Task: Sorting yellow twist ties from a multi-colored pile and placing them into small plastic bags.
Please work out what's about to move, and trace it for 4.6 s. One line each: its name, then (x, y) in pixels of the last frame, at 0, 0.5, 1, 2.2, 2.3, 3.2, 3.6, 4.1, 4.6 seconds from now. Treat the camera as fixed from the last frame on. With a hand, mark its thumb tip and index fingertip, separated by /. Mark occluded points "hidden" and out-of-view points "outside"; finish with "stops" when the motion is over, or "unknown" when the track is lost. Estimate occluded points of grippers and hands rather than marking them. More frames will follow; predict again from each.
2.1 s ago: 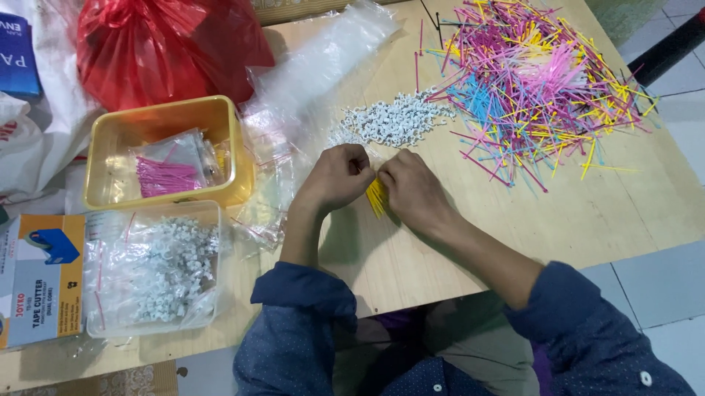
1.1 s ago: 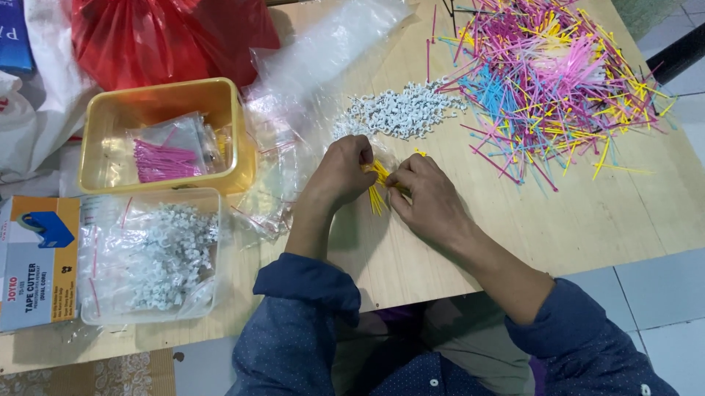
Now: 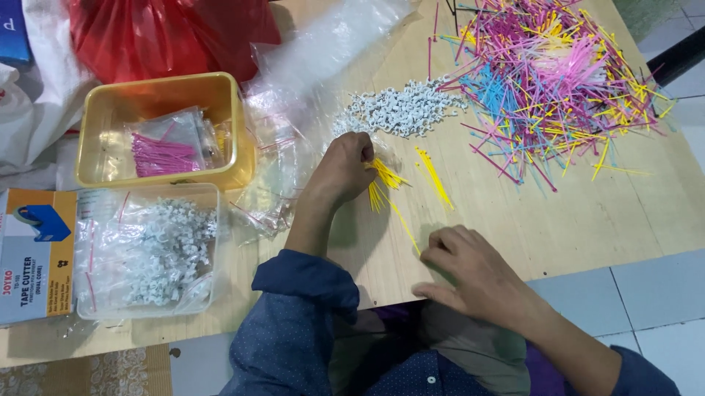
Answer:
small clear plastic bag: (363, 150) (367, 147) (356, 146) (363, 145) (363, 145) (360, 136) (356, 136) (354, 138) (360, 141)
small bunch of yellow twist ties: (434, 178) (434, 178) hidden (434, 159) (434, 158) hidden hidden hidden hidden
single yellow twist tie: (405, 228) (407, 273) (395, 203) hidden hidden hidden hidden hidden hidden
left hand: (368, 173)/(370, 162) (371, 168)/(374, 163) (370, 166)/(369, 160) (382, 174)/(375, 165) (381, 173)/(375, 164) (375, 166)/(371, 161) stops
right hand: (413, 287)/(424, 260) (426, 295)/(429, 294) (386, 174)/(385, 163) (439, 173)/(440, 172) (443, 173)/(444, 174) (415, 157)/(417, 144) (413, 158)/(415, 154) (411, 162)/(412, 164) (393, 210)/(405, 186)

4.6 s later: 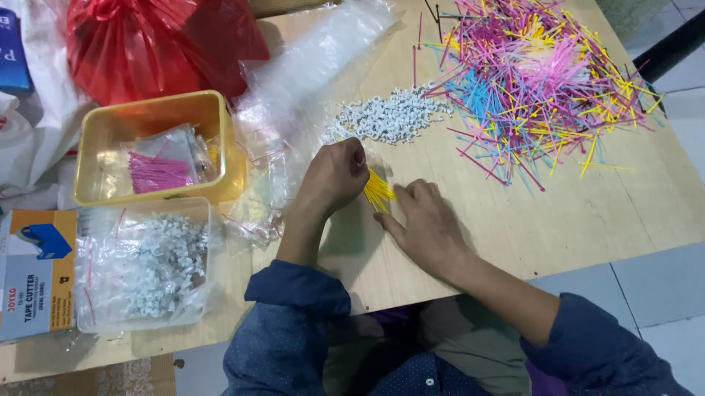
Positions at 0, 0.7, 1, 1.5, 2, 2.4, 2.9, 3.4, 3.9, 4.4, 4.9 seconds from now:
small clear plastic bag: (348, 150) (356, 146) (352, 118) (380, 59) (351, 182) (358, 189) (355, 187) (355, 187) (355, 187) (355, 187) (363, 199)
bunch of yellow twist ties: (378, 190) (367, 163) (352, 136) (362, 89) (330, 166) stops
few yellow twist ties: hidden hidden (402, 189) (402, 189) (388, 180) (414, 179) (418, 186) (428, 184) (455, 154) (431, 167) (448, 215)
left hand: (363, 171)/(362, 167) (348, 149)/(346, 143) (312, 76)/(322, 81) (329, 79)/(340, 77) (369, 225)/(369, 216) (410, 217)/(403, 196) (390, 192)/(395, 183) (406, 195)/(409, 182) (434, 186)/(436, 185) (421, 160)/(425, 157) (387, 259)/(378, 237)
right hand: (383, 216)/(395, 192) (378, 142)/(370, 139) (394, 83)/(388, 108) (421, 34)/(411, 57) (397, 187)/(400, 184) (437, 187)/(435, 189) (425, 188)/(421, 182) (441, 167)/(440, 164) (453, 157)/(453, 158) (435, 172)/(425, 177) (460, 231)/(451, 238)

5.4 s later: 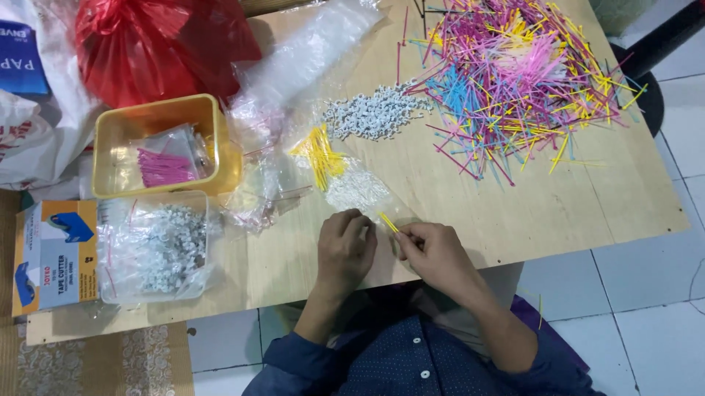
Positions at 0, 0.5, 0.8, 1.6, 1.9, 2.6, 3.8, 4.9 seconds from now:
small clear plastic bag: (347, 185) (349, 183) (345, 179) (334, 142) (388, 187) (397, 187) (382, 209) (392, 218)
bunch of yellow twist ties: (319, 155) (320, 156) (321, 157) (334, 169) (347, 191) (359, 188) (335, 198) (365, 200)
few yellow twist ties: (390, 224) (381, 228) (362, 207) hidden hidden hidden hidden hidden
left hand: (371, 226)/(370, 224) (376, 229)/(375, 228) (372, 227)/(369, 226) (323, 143)/(322, 143) (337, 168)/(335, 150) (377, 212)/(362, 170) (409, 291)/(384, 208) (369, 232)/(372, 190)
right hand: (400, 235)/(395, 238) (391, 231)/(391, 225) (379, 216)/(386, 209) (361, 80)/(344, 94) (472, 132)/(461, 113) (416, 214)/(463, 181) (418, 213)/(424, 191) (420, 216)/(462, 171)

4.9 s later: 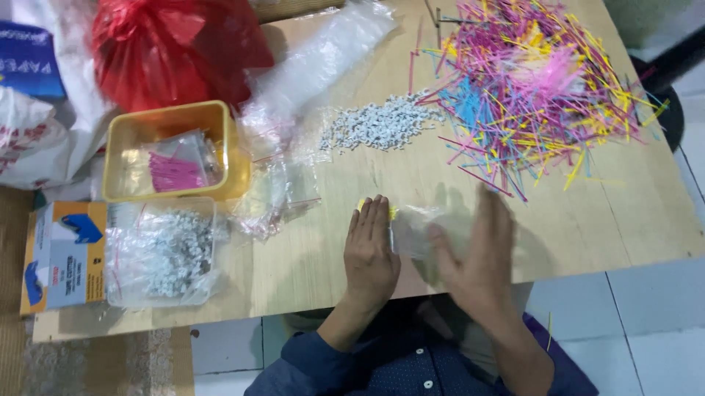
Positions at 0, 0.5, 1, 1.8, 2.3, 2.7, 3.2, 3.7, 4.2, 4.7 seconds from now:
small clear plastic bag: (405, 229) (385, 218) (400, 231) (397, 247) (394, 221) (322, 198) (170, 157) stops
bunch of yellow twist ties: (378, 209) (396, 242) (406, 242) (396, 236) (390, 216) (319, 196) (167, 157) stops
left hand: (382, 243)/(386, 200) (381, 217)/(389, 204) (379, 225)/(391, 198) (351, 224)/(368, 198) (380, 241)/(386, 218) (286, 218)/(261, 186) (94, 168)/outside (380, 204)/(379, 182) (472, 159)/(477, 141) (458, 148)/(465, 141)
right hand: (435, 229)/(481, 184) (412, 237)/(411, 202) (404, 220)/(393, 206) (410, 217)/(403, 192) (409, 216)/(396, 214) (327, 196)/(318, 188) (197, 145)/(199, 122) (396, 172)/(395, 165) (483, 165)/(479, 156) (573, 80)/(566, 95)

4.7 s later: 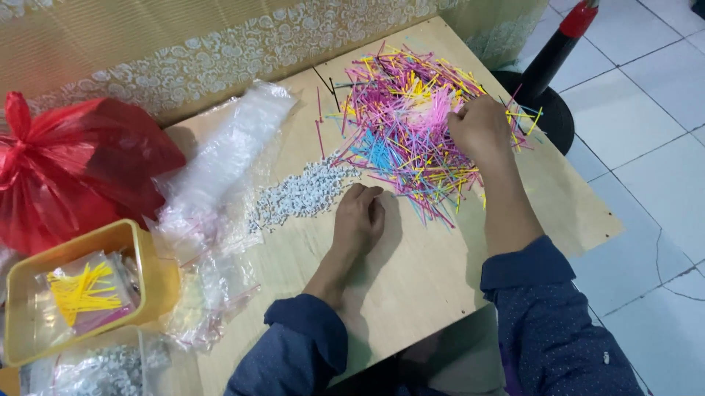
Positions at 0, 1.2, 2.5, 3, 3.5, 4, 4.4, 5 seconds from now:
bunch of pink twist ties: (443, 108) (441, 98) (340, 159) (317, 162) (321, 167) (358, 180) (359, 198) (329, 251)
left hand: (376, 201)/(381, 192) (377, 202)/(381, 194) (346, 177)/(350, 155) (327, 168)/(331, 146) (330, 170)/(337, 150) (366, 187)/(381, 182) (366, 188)/(375, 193) (339, 243)/(351, 250)
right hand: (452, 119)/(451, 133) (440, 108)/(443, 117) (347, 176)/(349, 178) (346, 184)/(345, 179) (373, 165)/(371, 166) (361, 150)/(346, 150) (353, 179)/(345, 173) (323, 238)/(318, 238)

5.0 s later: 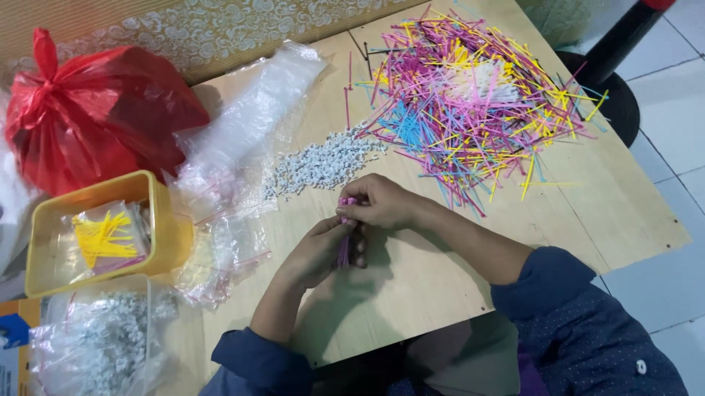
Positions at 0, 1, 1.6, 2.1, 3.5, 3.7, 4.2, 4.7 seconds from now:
bunch of pink twist ties: (346, 229) (348, 223) (338, 215) stops
few pink twist ties: hidden hidden hidden (486, 93) (427, 113) (432, 93) (434, 105) (421, 123)
left hand: (356, 221)/(369, 231) (349, 226)/(334, 242) (421, 168)/(414, 170) (435, 138)/(434, 143) (422, 115)/(437, 119) (426, 115)/(438, 124) (428, 122)/(440, 133) (422, 126)/(433, 134)
right hand: (340, 214)/(335, 213) (448, 91)/(452, 106) (470, 134)/(479, 136) (475, 99)/(486, 97) (423, 89)/(423, 97) (442, 77)/(442, 71) (438, 84)/(435, 76) (421, 119)/(421, 119)

